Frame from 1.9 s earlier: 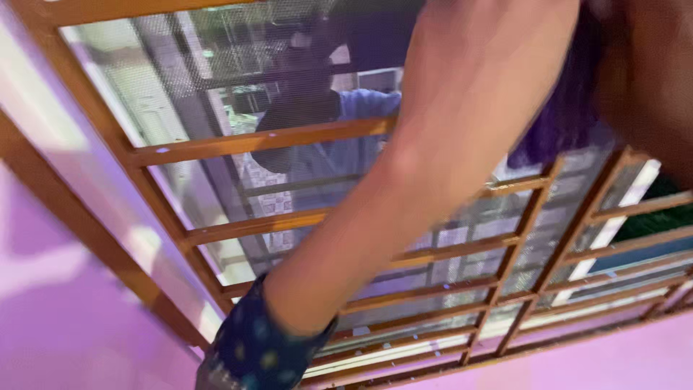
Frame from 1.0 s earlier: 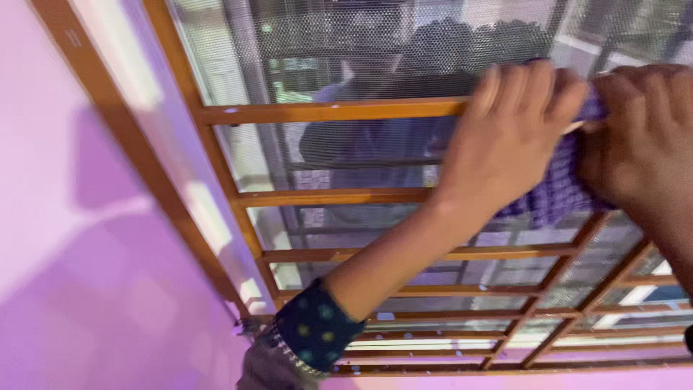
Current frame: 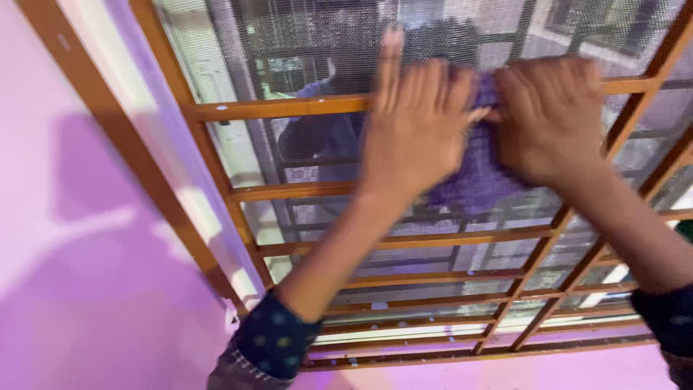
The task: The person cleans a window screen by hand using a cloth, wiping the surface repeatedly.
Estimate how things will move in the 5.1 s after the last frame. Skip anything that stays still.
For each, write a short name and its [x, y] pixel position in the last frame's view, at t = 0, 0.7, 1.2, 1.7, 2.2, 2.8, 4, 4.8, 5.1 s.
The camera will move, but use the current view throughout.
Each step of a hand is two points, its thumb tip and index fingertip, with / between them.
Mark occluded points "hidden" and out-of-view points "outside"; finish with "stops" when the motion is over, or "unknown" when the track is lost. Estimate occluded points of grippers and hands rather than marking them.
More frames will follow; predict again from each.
purple checked cloth: [482, 141] [259, 148] [522, 129] [346, 137] [413, 122] [429, 180] [334, 192] [505, 181] [337, 186]
left hand: [479, 109]/[461, 68] [248, 126]/[226, 93] [515, 96]/[508, 62] [321, 117]/[318, 83] [403, 119]/[395, 67] [419, 171]/[409, 143] [318, 182]/[312, 158] [509, 158]/[489, 142] [338, 174]/[324, 150]
right hand: [487, 107]/[497, 77] [267, 131]/[260, 90] [528, 93]/[539, 67] [367, 124]/[367, 80] [442, 109]/[429, 74] [440, 168]/[435, 140] [338, 194]/[343, 151] [508, 163]/[518, 142] [349, 185]/[355, 145]

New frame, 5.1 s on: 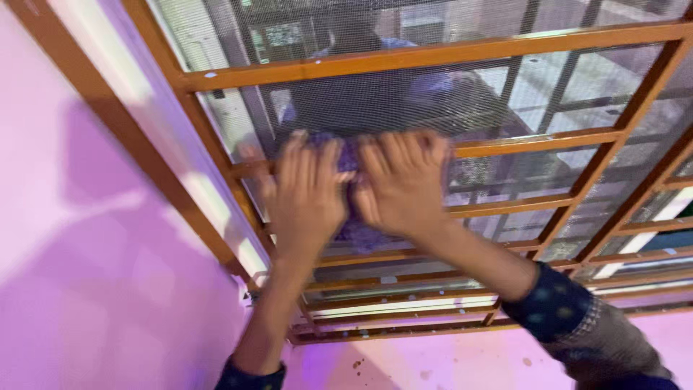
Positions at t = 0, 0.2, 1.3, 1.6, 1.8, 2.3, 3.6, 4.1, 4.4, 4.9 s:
purple checked cloth: [349, 184] [303, 194] [306, 181] [424, 184] [537, 174] [325, 186] [427, 225] [361, 236] [503, 231] [339, 234]
left hand: [349, 172]/[335, 146] [284, 172]/[272, 150] [292, 162]/[279, 136] [416, 162]/[402, 138] [538, 150]/[526, 128] [304, 170]/[305, 144] [418, 229]/[415, 197] [361, 226]/[341, 200] [510, 222]/[499, 194] [329, 223]/[319, 200]
right hand: [361, 183]/[368, 142] [294, 187]/[297, 148] [302, 173]/[302, 138] [431, 170]/[437, 144] [539, 150]/[548, 125] [324, 181]/[333, 143] [427, 228]/[433, 194] [367, 232]/[375, 213] [520, 217]/[528, 204] [331, 234]/[341, 208]

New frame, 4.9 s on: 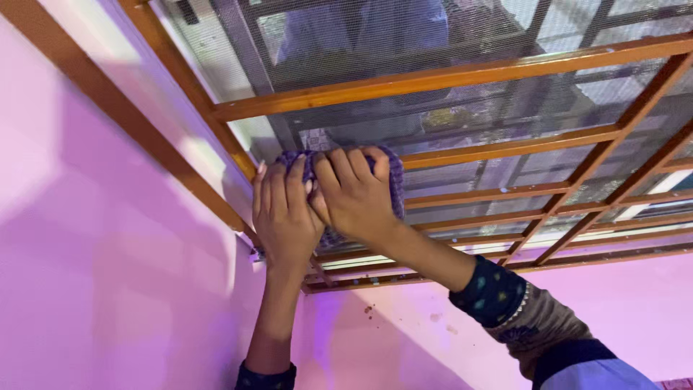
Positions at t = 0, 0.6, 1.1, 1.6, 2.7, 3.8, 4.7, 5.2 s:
purple checked cloth: [325, 190] [507, 165] [328, 183] [510, 164] [501, 152] [433, 207] [375, 212] [472, 203]
left hand: [313, 179]/[301, 156] [503, 159]/[505, 129] [314, 180]/[303, 152] [503, 161]/[504, 127] [486, 168]/[497, 135] [430, 213]/[420, 184] [378, 218]/[364, 194] [456, 215]/[455, 183]
right hand: [317, 190]/[325, 162] [513, 155]/[520, 129] [323, 187]/[326, 149] [509, 152]/[524, 129] [515, 151]/[516, 126] [435, 201]/[446, 195] [382, 208]/[390, 200] [466, 199]/[478, 183]

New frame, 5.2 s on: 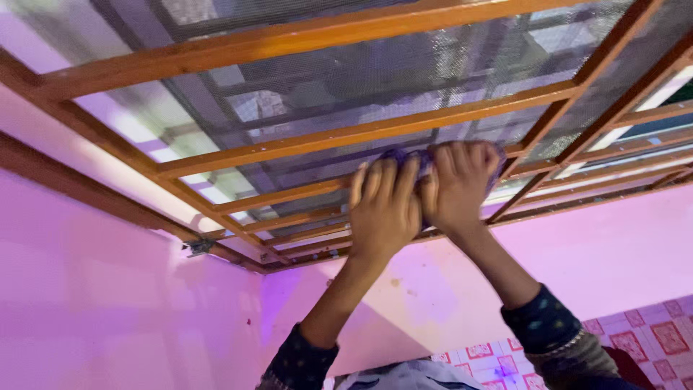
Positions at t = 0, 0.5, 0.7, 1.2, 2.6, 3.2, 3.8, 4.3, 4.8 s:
purple checked cloth: [426, 179] [291, 199] [379, 181] [437, 165] [393, 213] [405, 203] [301, 224] [437, 192] [273, 235]
left hand: [411, 193]/[406, 159] [289, 200]/[272, 179] [377, 194]/[363, 163] [430, 178]/[438, 143] [379, 231]/[380, 206] [406, 215]/[390, 185] [309, 235]/[289, 217] [425, 204]/[418, 179] [274, 249]/[254, 232]
right hand: [420, 175]/[431, 156] [292, 201]/[301, 185] [378, 176]/[389, 166] [462, 155]/[459, 142] [396, 224]/[398, 196] [400, 209]/[412, 188] [307, 239]/[313, 217] [432, 198]/[439, 174] [275, 255]/[278, 226]

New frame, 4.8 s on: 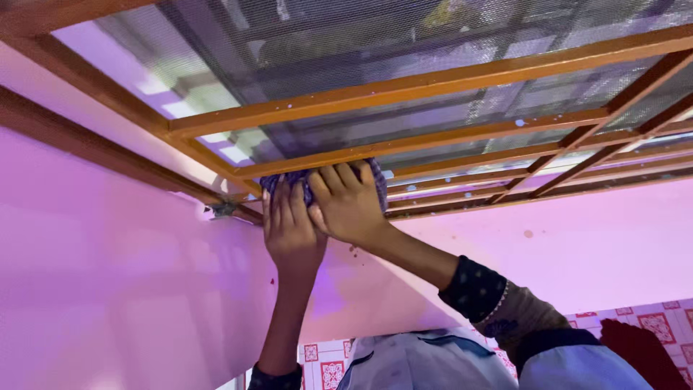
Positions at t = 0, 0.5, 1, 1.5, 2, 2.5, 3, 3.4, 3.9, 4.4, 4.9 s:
purple checked cloth: [316, 186] [485, 152] [329, 182] [478, 160] [464, 186] [344, 208] [435, 190] [337, 207] [442, 186] [347, 201] [457, 180]
left hand: [317, 200]/[297, 182] [476, 170]/[468, 136] [336, 197]/[320, 172] [467, 173]/[473, 145] [448, 200]/[453, 174] [355, 209]/[337, 189] [424, 204]/[420, 170] [345, 215]/[329, 188] [434, 202]/[428, 170] [355, 212]/[339, 182] [450, 195]/[445, 164]
right hand: [317, 206]/[322, 177] [480, 162]/[492, 140] [334, 198]/[342, 173] [495, 172]/[492, 149] [467, 191]/[472, 170] [353, 212]/[357, 184] [432, 198]/[443, 163] [354, 216]/[349, 194] [437, 199]/[447, 170] [361, 210]/[358, 187] [454, 189]/[462, 159]

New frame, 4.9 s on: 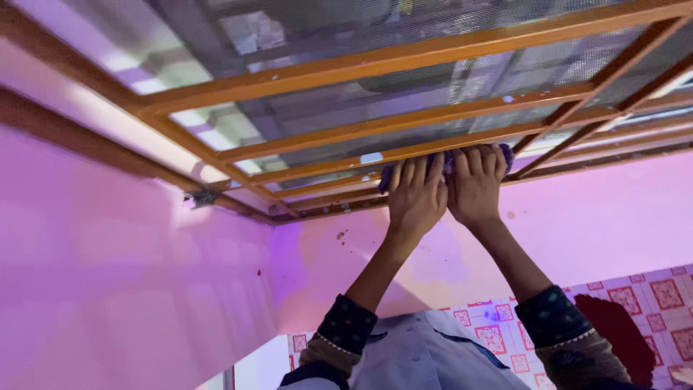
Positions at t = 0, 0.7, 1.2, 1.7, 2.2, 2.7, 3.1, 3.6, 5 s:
purple checked cloth: [447, 166] [405, 177] [453, 168] [314, 204] [436, 192] [331, 203] [441, 188] [328, 201] [410, 196]
left hand: [440, 181]/[437, 150] [409, 192]/[397, 156] [454, 196]/[470, 176] [316, 214]/[307, 197] [434, 195]/[430, 167] [332, 209]/[319, 188] [441, 193]/[436, 167] [328, 205]/[318, 186] [394, 223]/[401, 206]
right hand: [444, 175]/[453, 145] [413, 188]/[415, 170] [477, 190]/[482, 172] [326, 212]/[326, 198] [436, 195]/[441, 168] [331, 212]/[333, 187] [440, 191]/[444, 163] [331, 209]/[334, 191] [423, 211]/[416, 199]

